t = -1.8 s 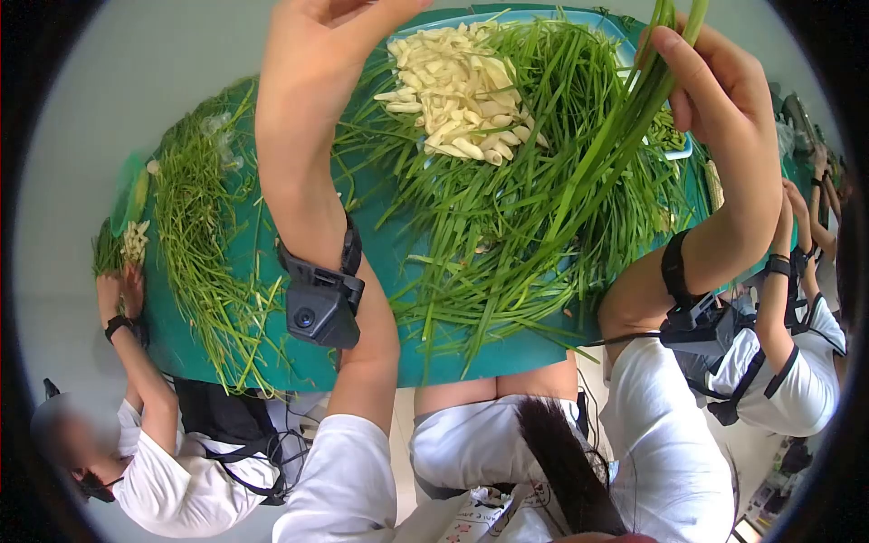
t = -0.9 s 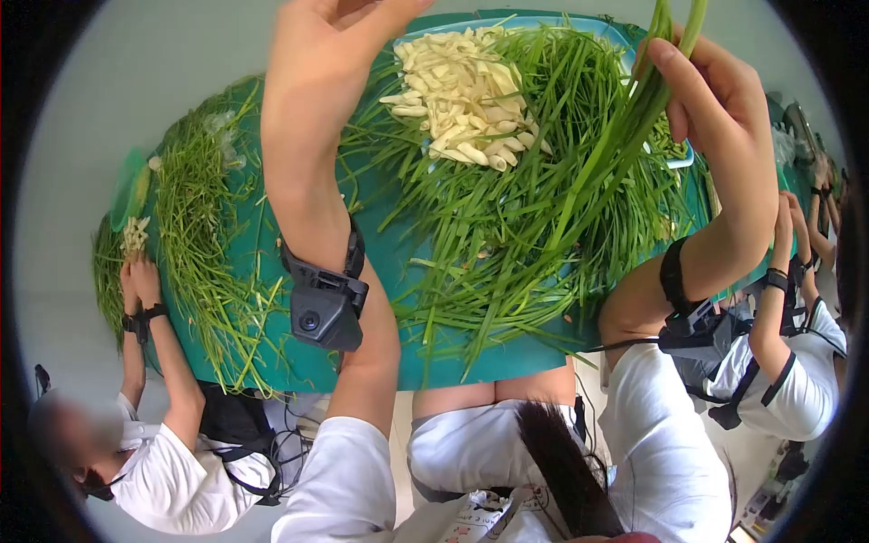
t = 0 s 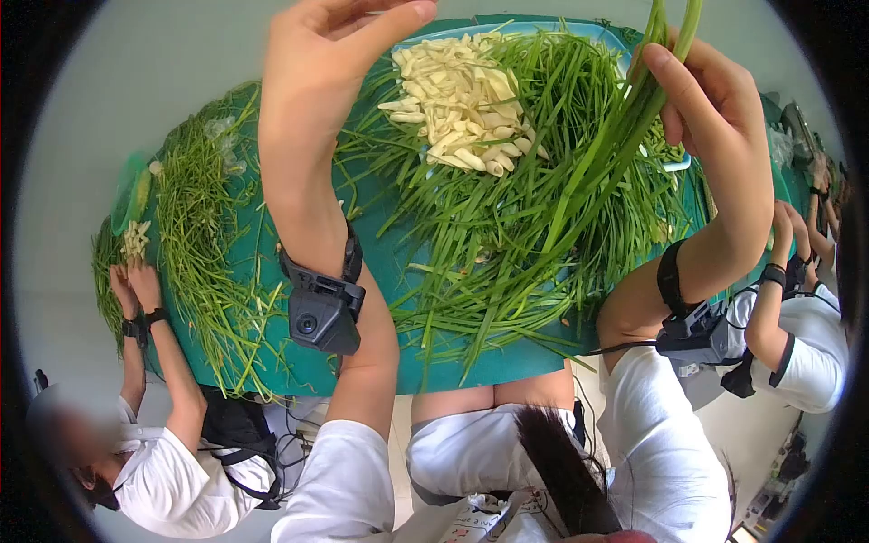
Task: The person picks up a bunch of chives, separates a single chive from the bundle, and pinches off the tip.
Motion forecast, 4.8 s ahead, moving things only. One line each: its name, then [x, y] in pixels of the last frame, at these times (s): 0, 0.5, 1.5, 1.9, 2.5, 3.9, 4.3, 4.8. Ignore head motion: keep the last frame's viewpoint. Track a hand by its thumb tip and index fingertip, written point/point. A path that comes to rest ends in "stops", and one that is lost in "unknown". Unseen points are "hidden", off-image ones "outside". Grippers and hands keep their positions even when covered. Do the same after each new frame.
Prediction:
left hand: [428, 13]/outside [435, 12]/[430, 1] [451, 0]/outside outside outside [446, 7]/[448, 29] [436, 26]/[429, 28] [435, 121]/[434, 121]
right hand: [650, 53]/[635, 68] [657, 51]/[640, 67] [634, 53]/[623, 71] [638, 60]/[627, 72] [634, 59]/[626, 68] [624, 52]/[615, 59] [627, 58]/[616, 65] [622, 60]/[613, 67]

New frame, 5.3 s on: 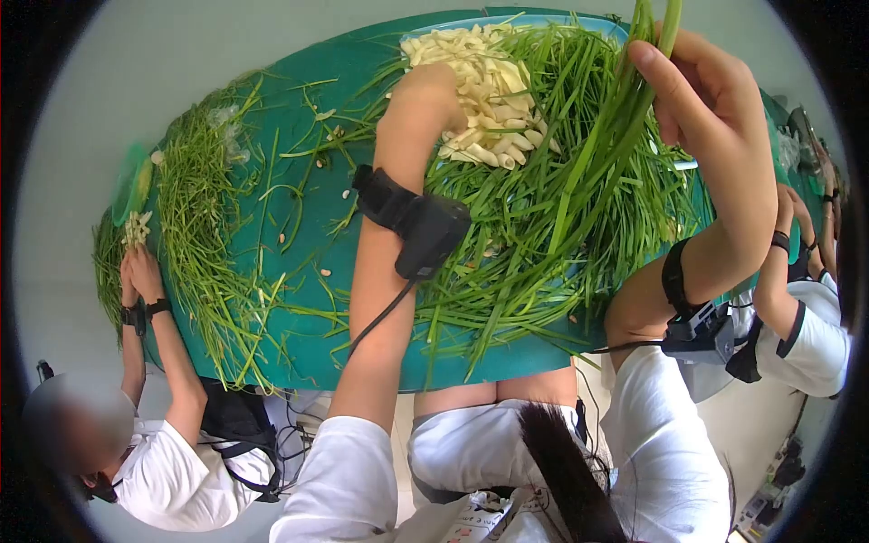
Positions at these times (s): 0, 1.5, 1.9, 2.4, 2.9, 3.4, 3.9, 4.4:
bunch of long green chives: [611, 136] [624, 133] stops
left hand: [454, 124]/[438, 111] [464, 80]/[465, 76] [461, 89]/[466, 79] [475, 78]/[466, 82] [481, 53]/[457, 63] [450, 34]/[431, 63] [433, 54]/[442, 68] [391, 30]/[384, 54]
right hand: [635, 49]/[623, 47] [657, 56]/[645, 61] [654, 56]/[638, 53] [660, 62]/[646, 61] [661, 61]/[646, 67] [661, 58]/[650, 60] [654, 55]/[645, 63] [666, 49]/[651, 61]

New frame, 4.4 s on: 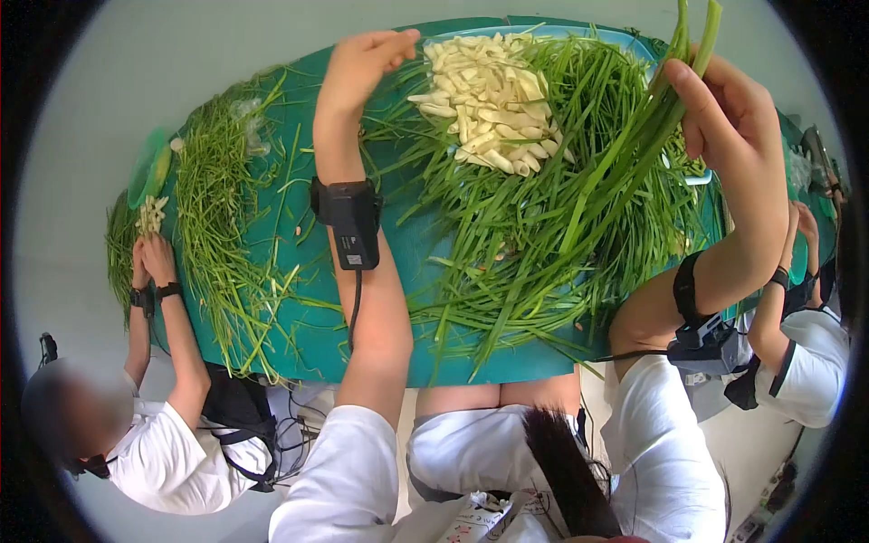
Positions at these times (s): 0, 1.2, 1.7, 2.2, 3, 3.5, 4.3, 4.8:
left hand: [416, 34]/[408, 57] [364, 44]/[369, 42] [356, 36]/[368, 40] [350, 28]/[364, 33] [358, 30]/[361, 30] [372, 27]/[366, 24] [367, 34]/[378, 38] [367, 26]/[375, 33]

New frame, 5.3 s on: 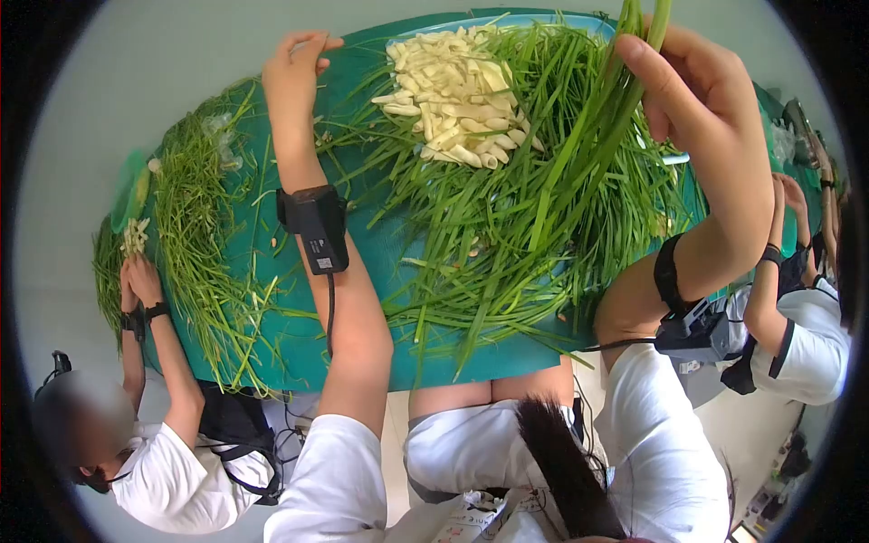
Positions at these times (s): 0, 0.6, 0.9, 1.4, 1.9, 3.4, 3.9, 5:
right hand: [625, 45]/[614, 54] [620, 44]/[615, 60] [621, 44]/[613, 57] [637, 49]/[626, 61] [622, 42]/[610, 53] [609, 48]/[601, 62] [610, 32]/[615, 67] [627, 44]/[625, 60]

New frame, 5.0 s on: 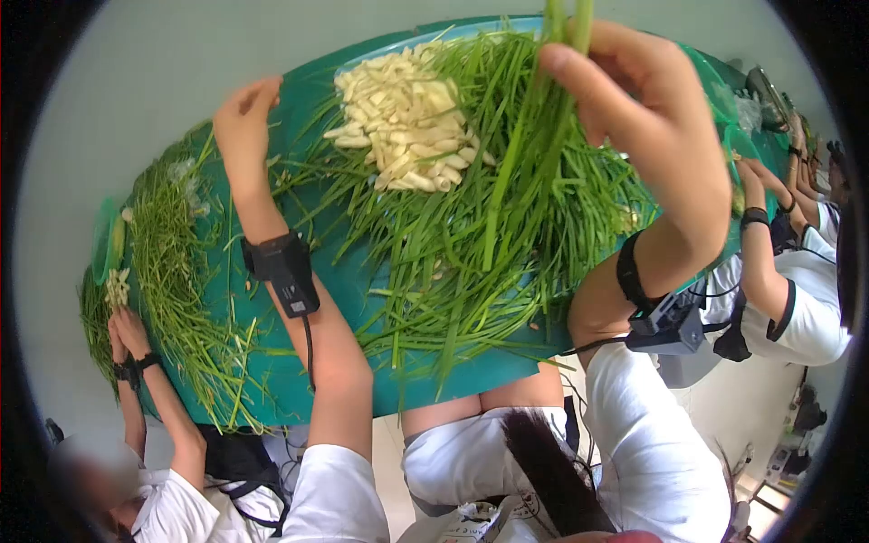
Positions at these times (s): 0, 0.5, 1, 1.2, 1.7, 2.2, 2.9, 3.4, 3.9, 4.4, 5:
bunch of long green chives: [531, 149] [545, 152] [576, 173] [547, 178] [511, 193] [501, 203] [492, 202] [477, 200] [459, 198] [467, 196] [497, 150]
left hand: [271, 82]/[273, 81] [261, 86]/[262, 91] [240, 93]/[246, 95] [246, 81]/[255, 91] [388, 31]/[381, 69] [451, 69]/[448, 33] [419, 75]/[428, 48] [442, 70]/[448, 54] [364, 26]/[400, 22] outside/[277, 83] [249, 32]/[283, 29]
right hand: [549, 58]/[554, 72] [567, 69]/[577, 86] [614, 73]/[614, 93] [568, 82]/[579, 98] [509, 109]/[534, 122] [501, 139]/[537, 146] [487, 150]/[521, 152] [490, 146]/[512, 153] [492, 164]/[481, 148] [483, 129]/[508, 140] [513, 74]/[533, 95]

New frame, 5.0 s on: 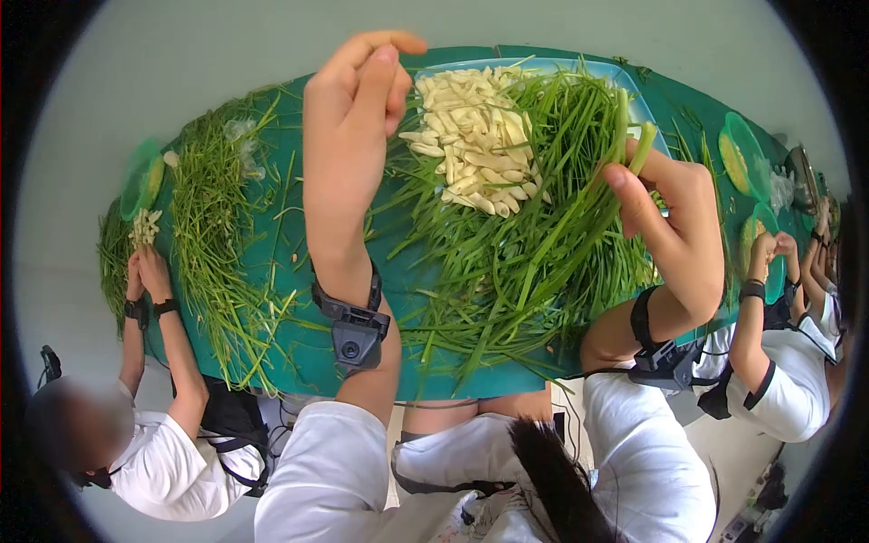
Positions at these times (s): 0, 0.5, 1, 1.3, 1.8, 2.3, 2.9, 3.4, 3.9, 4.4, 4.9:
bunch of long green chives: [581, 223] [592, 188] [601, 194] [590, 199] [609, 227] [590, 272] [609, 320] [633, 289] [577, 244] [556, 245] [581, 201]
left hand: [396, 47]/[423, 50] [447, 62]/[459, 83] [477, 67]/[484, 100] [463, 75]/[478, 78] [539, 125]/[528, 131] [598, 187]/[600, 165] [646, 268]/[643, 216] [651, 314]/[654, 238] [605, 279]/[603, 246] [583, 267]/[562, 256] [566, 234]/[561, 200]
right hand: [611, 171]/[617, 185] [630, 142]/[629, 133] [654, 147]/[649, 136] [632, 154]/[633, 137] [629, 177]/[638, 180] [611, 231]/[624, 219] [641, 278]/[636, 267] [762, 298]/[745, 253] [596, 248]/[594, 193] [576, 238]/[569, 198] [667, 171]/[639, 163]

